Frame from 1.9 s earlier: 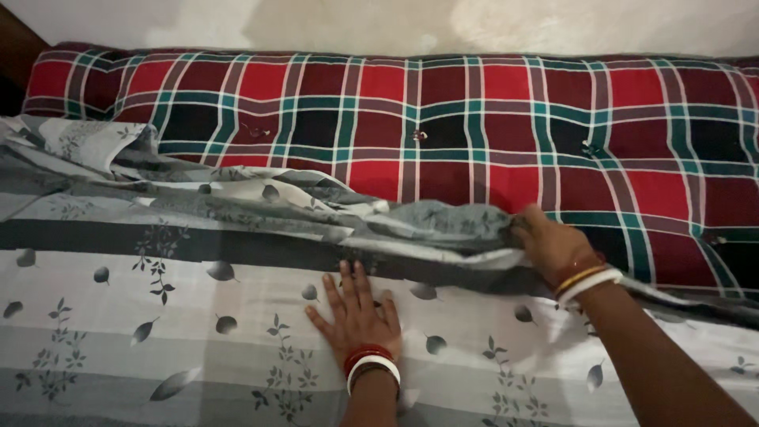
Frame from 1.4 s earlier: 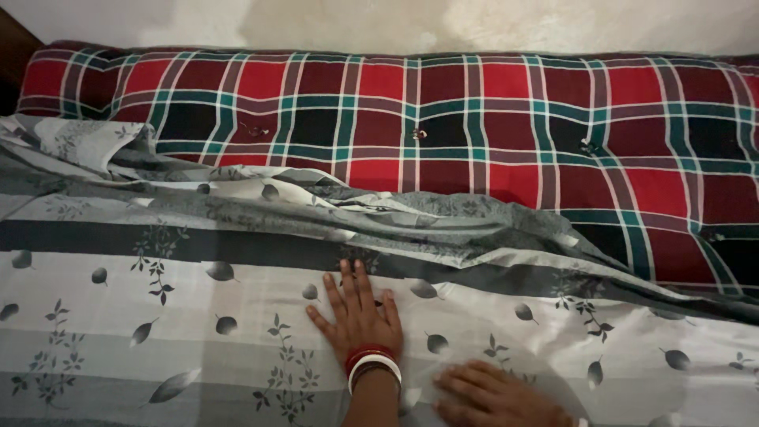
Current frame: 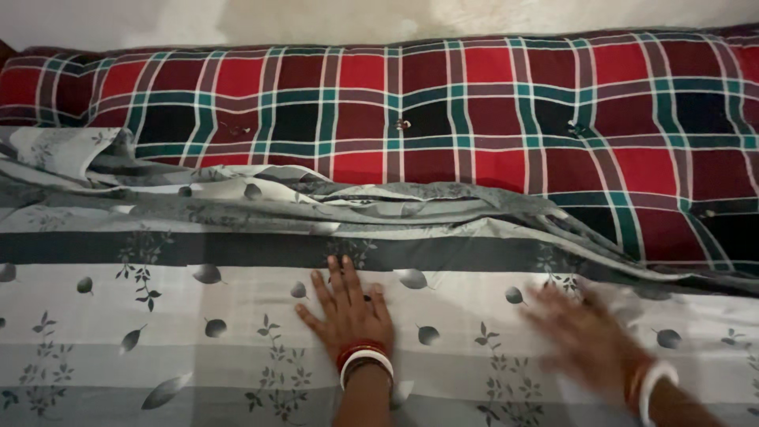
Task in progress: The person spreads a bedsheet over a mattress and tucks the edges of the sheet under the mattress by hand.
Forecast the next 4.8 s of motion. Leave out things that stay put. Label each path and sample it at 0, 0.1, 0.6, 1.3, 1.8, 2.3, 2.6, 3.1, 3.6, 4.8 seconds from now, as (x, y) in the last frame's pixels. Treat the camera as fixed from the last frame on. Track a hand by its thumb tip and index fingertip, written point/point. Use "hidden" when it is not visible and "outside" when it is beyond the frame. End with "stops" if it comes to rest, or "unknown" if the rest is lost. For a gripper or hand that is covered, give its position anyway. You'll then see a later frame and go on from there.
grey and white leaf-print bedsheet: (338, 297) (341, 297) (398, 307) (504, 318) (536, 319) (514, 318) (507, 317) (500, 311) (515, 317) (644, 351)
left hand: (373, 288)/(342, 260) (373, 286)/(342, 258) (525, 321)/(510, 271) (515, 290)/(507, 250) (515, 291)/(508, 249) (515, 289)/(508, 248) (514, 291)/(503, 255) (516, 289)/(509, 250) (514, 292)/(505, 250) (673, 337)/(656, 284)
right hand: (534, 347)/(514, 299) (548, 321)/(531, 277) (547, 312)/(529, 268) outside/(607, 401) (667, 300)/(661, 249) (687, 271)/(679, 261) (666, 308)/(659, 279) (667, 249)/(662, 221) outside/(662, 388) (681, 310)/(664, 274)

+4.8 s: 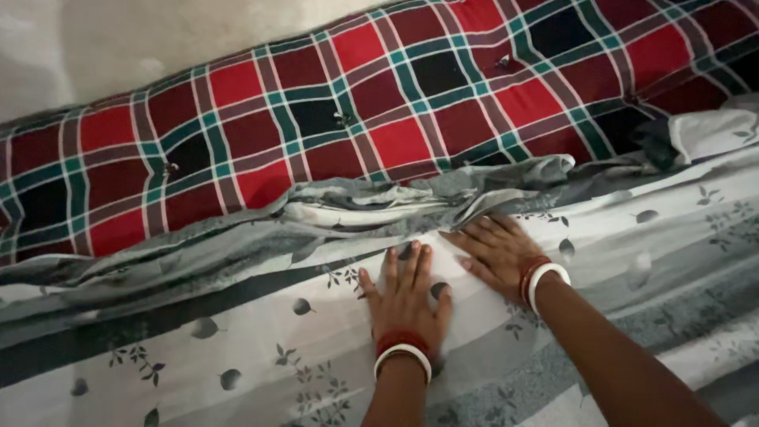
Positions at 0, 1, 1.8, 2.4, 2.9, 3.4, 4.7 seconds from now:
grey and white leaf-print bedsheet: (445, 308) (462, 304) (458, 305) (462, 309) (534, 293) (664, 246) (722, 211)
left hand: (446, 293)/(423, 250) (442, 290)/(424, 247) (443, 291)/(424, 248) (442, 292)/(423, 248) (437, 291)/(423, 249) (406, 310)/(389, 286) (572, 261)/(580, 242)
right hand: (463, 261)/(449, 231) (545, 246)/(537, 197) (547, 197)/(599, 175) (502, 222)/(562, 184) (576, 230)/(586, 183) (628, 207)/(606, 168) (628, 229)/(597, 211)

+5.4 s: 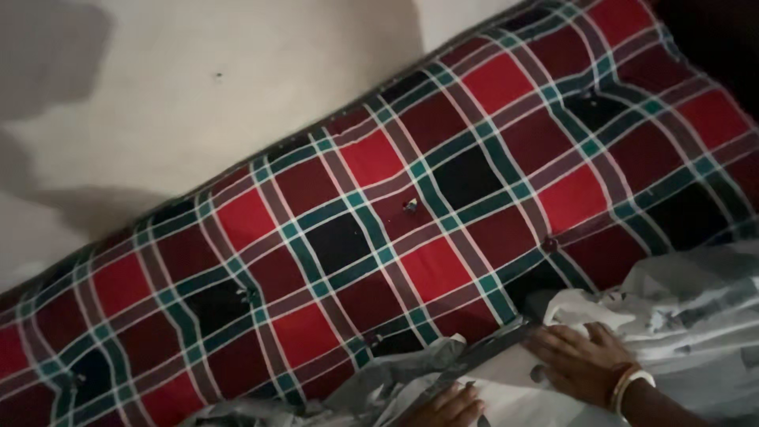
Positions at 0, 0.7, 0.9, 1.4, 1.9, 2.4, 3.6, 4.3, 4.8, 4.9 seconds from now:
grey and white leaf-print bedsheet: (617, 362) (617, 362) (617, 362) (628, 400) (572, 383) (580, 397) (574, 393) (608, 404) (599, 398) (636, 421)
left hand: (467, 424)/(475, 399) (579, 421)/(511, 355) (579, 408)/(515, 355) outside/(519, 372) outside/(512, 366) outside/(524, 383) outside/(560, 385) outside/(596, 396) outside/(603, 397) outside/(605, 399)
right hand: (549, 377)/(527, 338) (571, 393)/(544, 360) outside/(574, 407) (623, 377)/(599, 354) (582, 332)/(565, 286) (607, 392)/(575, 335) outside outside (723, 417)/(677, 356) outside/(714, 411)

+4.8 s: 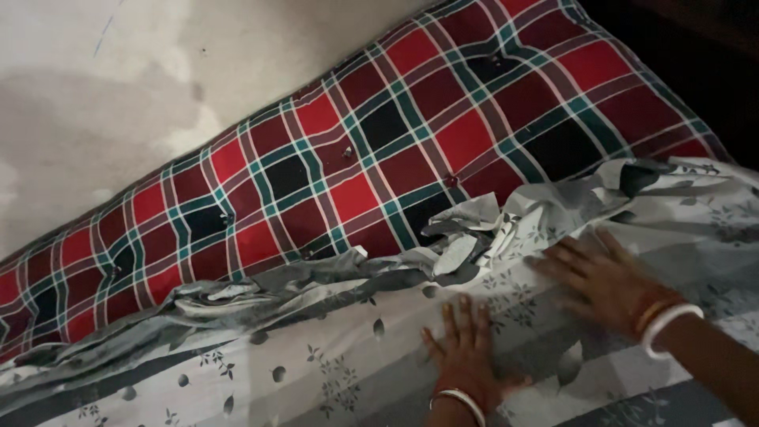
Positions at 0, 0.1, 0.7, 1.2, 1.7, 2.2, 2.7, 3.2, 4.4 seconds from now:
grey and white leaf-print bedsheet: (486, 314) (490, 315) (499, 317) (509, 324) (532, 319) (544, 317) (578, 320) (572, 319) (575, 307)
left hand: (528, 383)/(477, 304) (529, 384)/(479, 305) (529, 384)/(479, 304) (528, 383)/(479, 304) (550, 378)/(530, 306) (615, 364)/(610, 270) (634, 370)/(610, 263) (634, 368)/(613, 263) (642, 339)/(588, 242)
right hand: (556, 306)/(529, 259) (541, 326)/(507, 273) (582, 307)/(553, 255) (606, 300)/(588, 245) (617, 301)/(625, 240) (639, 285)/(639, 244) (689, 235)/(684, 214) (711, 190)/(722, 178) (748, 201)/(755, 187)

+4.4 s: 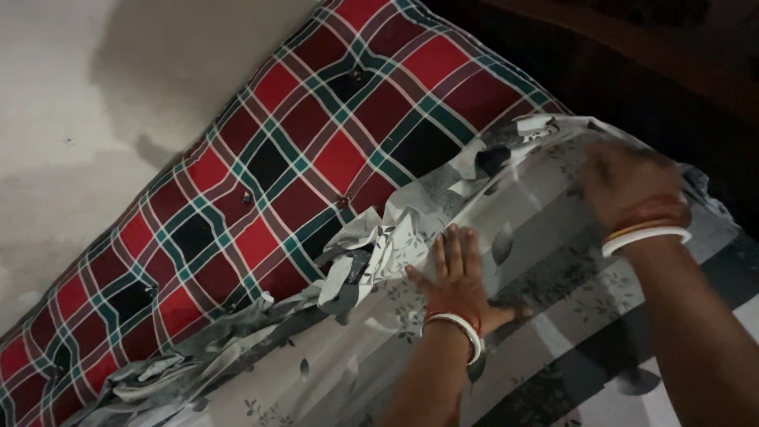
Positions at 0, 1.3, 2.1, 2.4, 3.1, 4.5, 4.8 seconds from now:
grey and white leaf-print bedsheet: (474, 297) (469, 297) (466, 282) (465, 283) (467, 280) (456, 277) (457, 276)
left hand: (528, 316)/(468, 232) (534, 314)/(473, 241) (531, 313)/(473, 247) (529, 312)/(474, 246) (523, 314)/(469, 231) (558, 258)/(548, 160) (558, 255)/(550, 159)
right hand: (578, 162)/(590, 145) (441, 226)/(429, 208) (438, 222)/(425, 200) (428, 206)/(423, 198) (493, 250)/(487, 210) (569, 122)/(575, 114) (600, 96)/(599, 92)

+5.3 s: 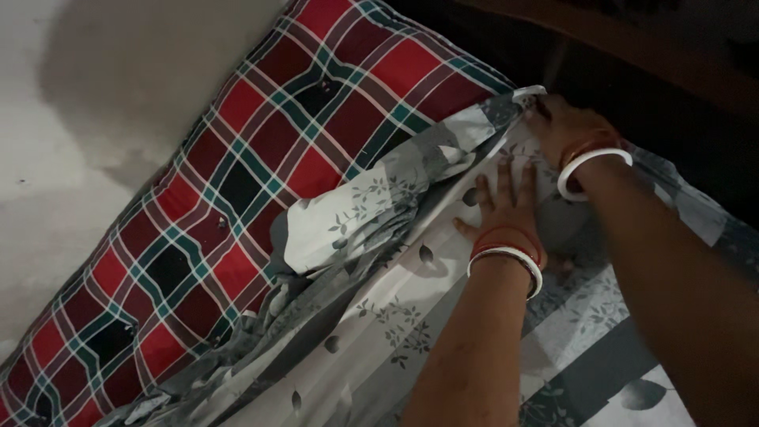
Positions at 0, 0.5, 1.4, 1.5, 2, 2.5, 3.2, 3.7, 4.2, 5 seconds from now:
grey and white leaf-print bedsheet: (445, 291) (446, 289) (445, 291) (447, 291) (449, 294) (455, 293) (453, 295) (455, 292) (458, 293) (487, 290)
left hand: (536, 262)/(532, 162) (542, 265)/(533, 165) (563, 266)/(526, 162) (564, 264)/(525, 160) (569, 267)/(532, 163) (643, 190)/(615, 160) (636, 193)/(614, 157) (634, 193)/(616, 156) (602, 194)/(595, 153) (489, 322)/(481, 271)
right hand: (531, 121)/(544, 104) (567, 150)/(584, 129) (604, 160)/(617, 164) (609, 162)/(620, 163) (613, 192)/(645, 173) (618, 195)/(623, 172) (683, 232)/(710, 224) (699, 248)/(742, 229) (580, 198)/(587, 145) (573, 170)/(593, 139)

